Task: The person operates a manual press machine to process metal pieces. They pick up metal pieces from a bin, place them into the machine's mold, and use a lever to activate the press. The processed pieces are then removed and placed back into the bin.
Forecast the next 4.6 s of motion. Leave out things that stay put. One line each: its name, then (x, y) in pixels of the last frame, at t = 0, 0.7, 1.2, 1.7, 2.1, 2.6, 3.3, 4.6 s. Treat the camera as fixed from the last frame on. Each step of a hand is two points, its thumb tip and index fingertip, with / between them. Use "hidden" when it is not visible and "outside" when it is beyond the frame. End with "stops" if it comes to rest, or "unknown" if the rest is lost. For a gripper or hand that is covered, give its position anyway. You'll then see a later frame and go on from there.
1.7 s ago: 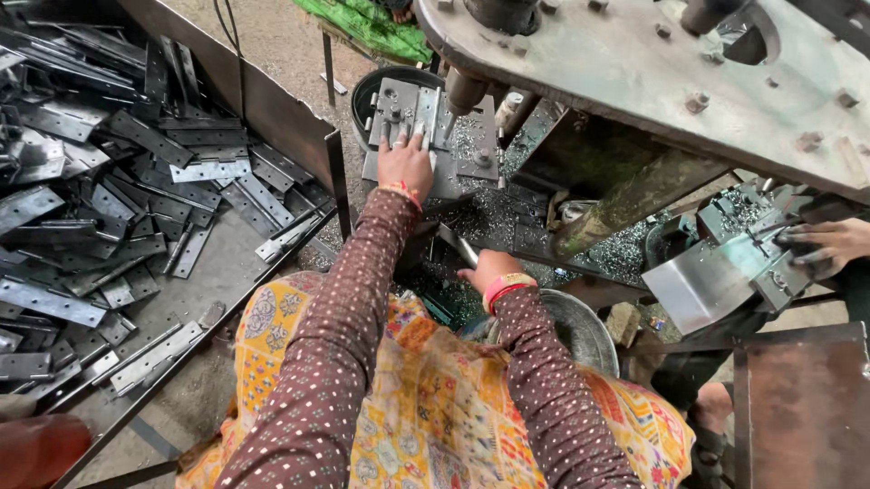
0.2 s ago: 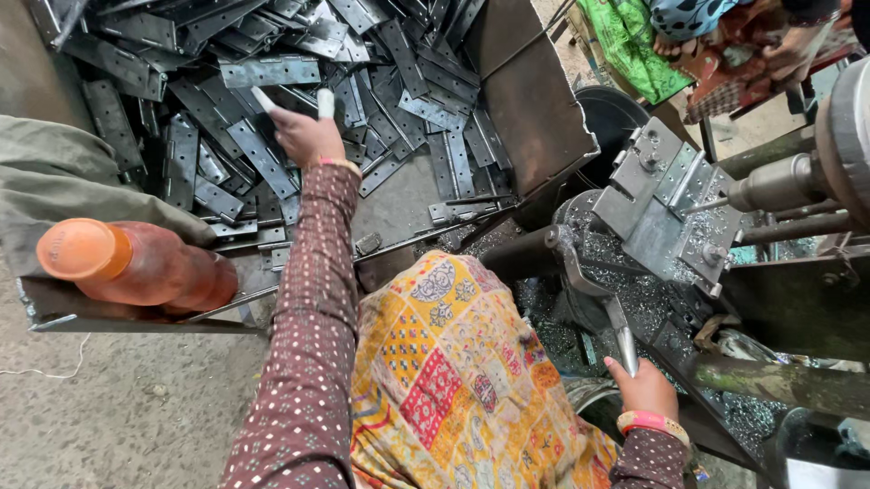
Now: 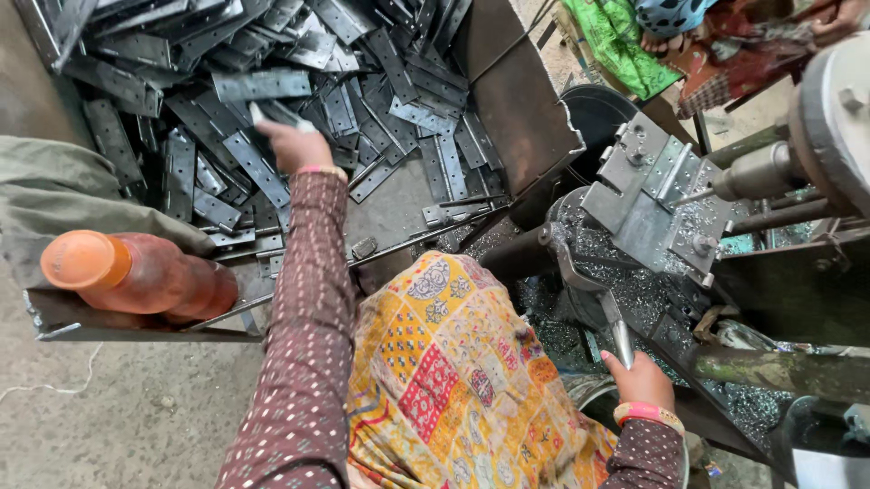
metal press lever: (601, 292) (610, 314) (615, 322) (606, 321) (597, 325) (616, 307) (597, 318) (652, 340)
steel hinge: (674, 175) (674, 175) (674, 175) (692, 172) (681, 175) (693, 155) hidden hidden
steel hinge: (283, 117) (624, 227) (630, 247) (650, 221) (642, 225) (652, 200) (658, 191) (643, 265)
left hand: (301, 135)/(272, 129) (622, 257)/(616, 212) (653, 295)/(638, 252) (645, 266)/(638, 248) (642, 256)/(635, 243) (644, 250)/(630, 237) (647, 234)/(639, 227) (641, 292)/(652, 277)
right hand: (604, 354)/(622, 374) (600, 358)/(619, 367) (606, 359)/(623, 361) (592, 365)/(607, 374) (584, 363)/(596, 370) (606, 345)/(622, 354) (585, 358)/(600, 368) (687, 345)/(696, 356)

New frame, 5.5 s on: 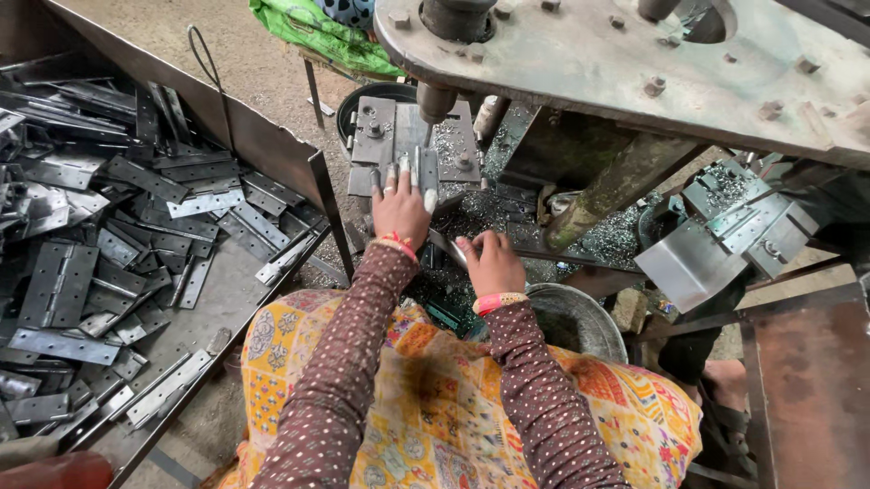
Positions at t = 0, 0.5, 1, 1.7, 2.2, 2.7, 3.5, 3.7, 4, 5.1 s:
metal press lever: (446, 246) (442, 257) (442, 267) (444, 260) (450, 264) (443, 243) (452, 252) (447, 255) (457, 257) (454, 251)
steel hinge: (417, 174) (415, 161) (411, 153) (413, 138) (408, 120) (420, 125) (420, 125) (420, 125) (420, 125) (423, 106)
steel hinge: hidden hidden hidden hidden hidden hidden (138, 272) (235, 228) (382, 168) (422, 155)
left hand: (429, 191)/(412, 187) (405, 195)/(402, 184) (408, 202)/(404, 194) (412, 189)/(411, 191) (404, 179)/(404, 179) (157, 276)/(125, 267) (143, 285)/(118, 278) (233, 238)/(200, 222) (410, 199)/(383, 178) (425, 190)/(415, 189)
right hand: (458, 241)/(480, 246) (452, 296)/(471, 286) (452, 305)/(470, 303) (453, 292)/(471, 288) (462, 305)/(481, 309) (476, 290)/(499, 288) (475, 295)/(496, 293) (469, 296)/(489, 293) (468, 294)/(489, 289) (469, 286)/(491, 284)

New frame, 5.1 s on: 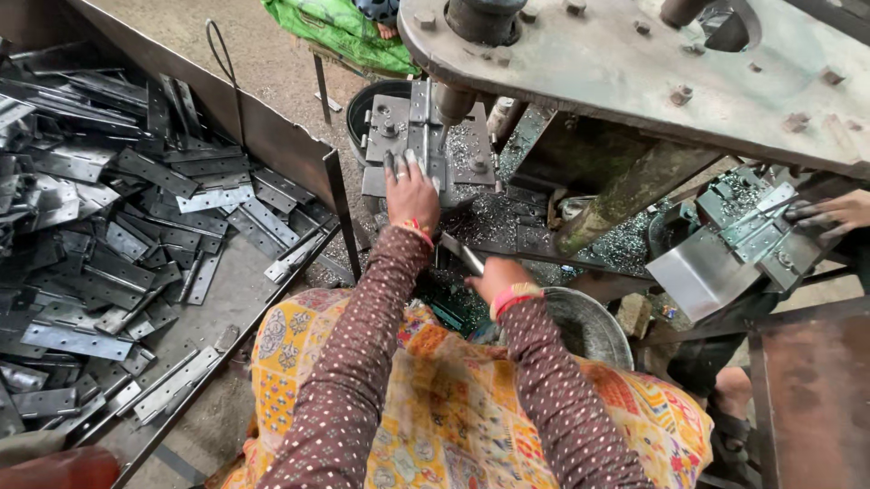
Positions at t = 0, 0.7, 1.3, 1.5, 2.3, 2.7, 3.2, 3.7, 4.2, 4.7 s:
metal press lever: (455, 249) (448, 269) (449, 271) (448, 262) (459, 248) (458, 249) (457, 259) (456, 261) (455, 251) (453, 251)
steel hinge: (426, 152) (423, 138) (423, 126) (422, 126) (407, 180) (414, 181) (432, 161) (431, 167) (425, 158) (425, 151)
left hand: (427, 187)/(418, 186) (424, 176)/(419, 169) (417, 163)/(414, 162) (416, 166)/(413, 171) (441, 188)/(434, 174) (423, 210)/(402, 208) (432, 207)/(425, 196) (422, 206)/(419, 199) (423, 186)/(419, 188) (420, 191)/(418, 190)
right hand: (469, 284)/(492, 283) (461, 305)/(480, 303) (459, 308)/(478, 309) (459, 295)/(479, 296) (483, 238)/(507, 236) (474, 243)/(498, 241) (466, 298)/(486, 291) (465, 293)/(483, 292) (465, 281)/(484, 276) (464, 285)/(483, 280)

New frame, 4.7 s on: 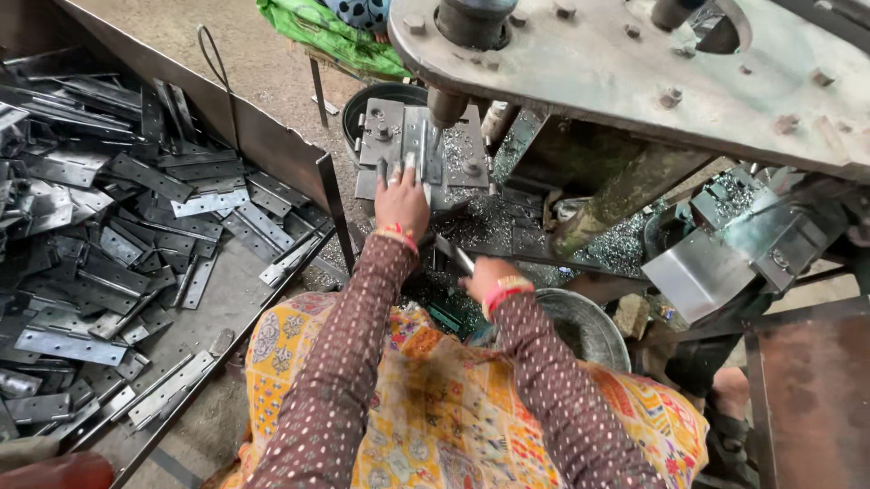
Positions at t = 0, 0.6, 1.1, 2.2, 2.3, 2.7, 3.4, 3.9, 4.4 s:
metal press lever: (451, 251) (451, 250) (464, 264) (460, 251) (462, 256) (455, 258) (454, 272) (454, 272) (449, 280)
steel hinge: (423, 152) (421, 136) (426, 129) (426, 129) (426, 129) (426, 129) (427, 119) hidden hidden
steel hinge: hidden hidden hidden (242, 214) (320, 179) (428, 188) (427, 174) (428, 160) (423, 151)
left hand: (418, 192)/(416, 191) (420, 178)/(416, 184) (409, 193)/(411, 185) (245, 232)/(235, 221) (329, 210)/(322, 190) (444, 223)/(422, 214) (424, 217)/(418, 212) (424, 198)/(420, 194) (425, 196)/(420, 202)
right hand: (462, 285)/(481, 280) (462, 285)/(480, 281) (471, 298)/(492, 301) (479, 287)/(500, 284) (475, 289)/(496, 286) (467, 293)/(486, 287) (463, 302)/(482, 301) (464, 306)/(483, 308) (463, 314)/(481, 316)

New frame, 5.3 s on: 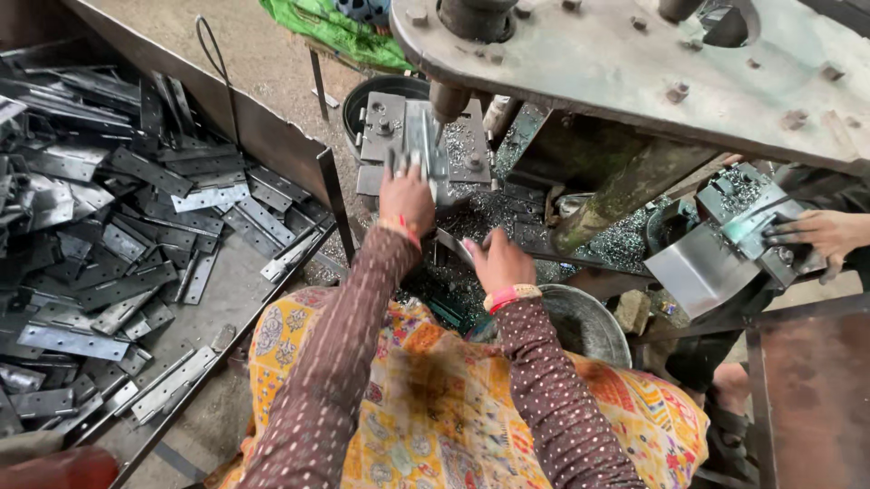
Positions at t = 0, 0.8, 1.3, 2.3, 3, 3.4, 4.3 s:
metal press lever: (451, 243) (464, 243) (459, 249) (456, 248) (457, 245) (460, 259) (457, 233)
steel hinge: (424, 141) (406, 168) (433, 163) (429, 145) (428, 125) (438, 119) (438, 119)
left hand: (425, 191)/(421, 186) (436, 185)/(424, 165) (436, 188)/(427, 182) (423, 189)/(420, 183) (426, 170)/(421, 173) (401, 191)/(399, 180) (164, 220)/(144, 218)
right hand: (466, 246)/(491, 250) (485, 231)/(510, 229) (467, 266)/(494, 254) (465, 283)/(485, 278) (468, 277)/(485, 272) (471, 295)/(490, 293) (486, 278)/(508, 273)

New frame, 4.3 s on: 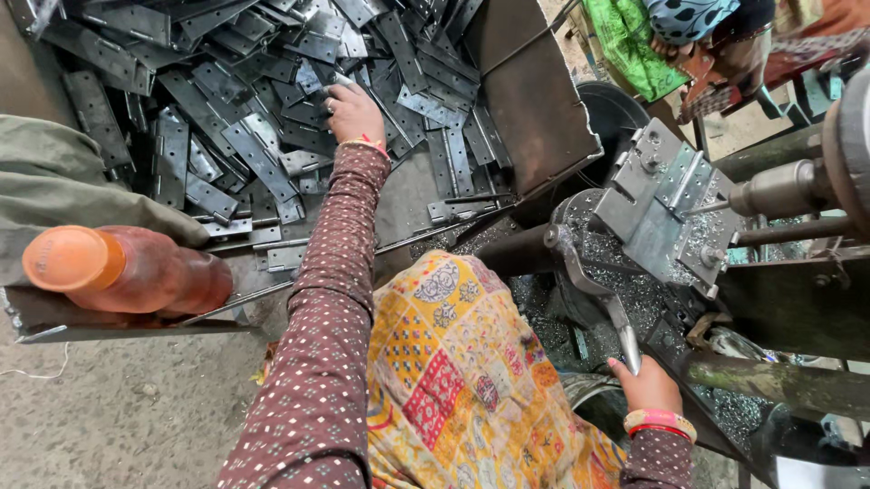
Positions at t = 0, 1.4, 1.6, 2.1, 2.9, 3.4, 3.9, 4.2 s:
metal press lever: (605, 296) (606, 314) (610, 318) (612, 328) (631, 329) (590, 331) (611, 330) (619, 321)
steel hinge: hidden (653, 148) (591, 179) (644, 241) (666, 250) (678, 240) (694, 219) (670, 227)
left hand: (351, 100)/(336, 86) (601, 170)/(590, 122) (573, 171)/(559, 131) (611, 236)/(618, 214) (676, 276)/(650, 242) (651, 274)/(639, 257) (656, 256)/(640, 243) (644, 263)/(632, 249)
right hand: (611, 361)/(630, 368) (600, 369)/(621, 376) (601, 370)/(621, 376) (601, 373)/(620, 378) (623, 370)/(640, 370) (580, 368)/(593, 374) (596, 375)/(609, 379) (610, 361)/(624, 364)

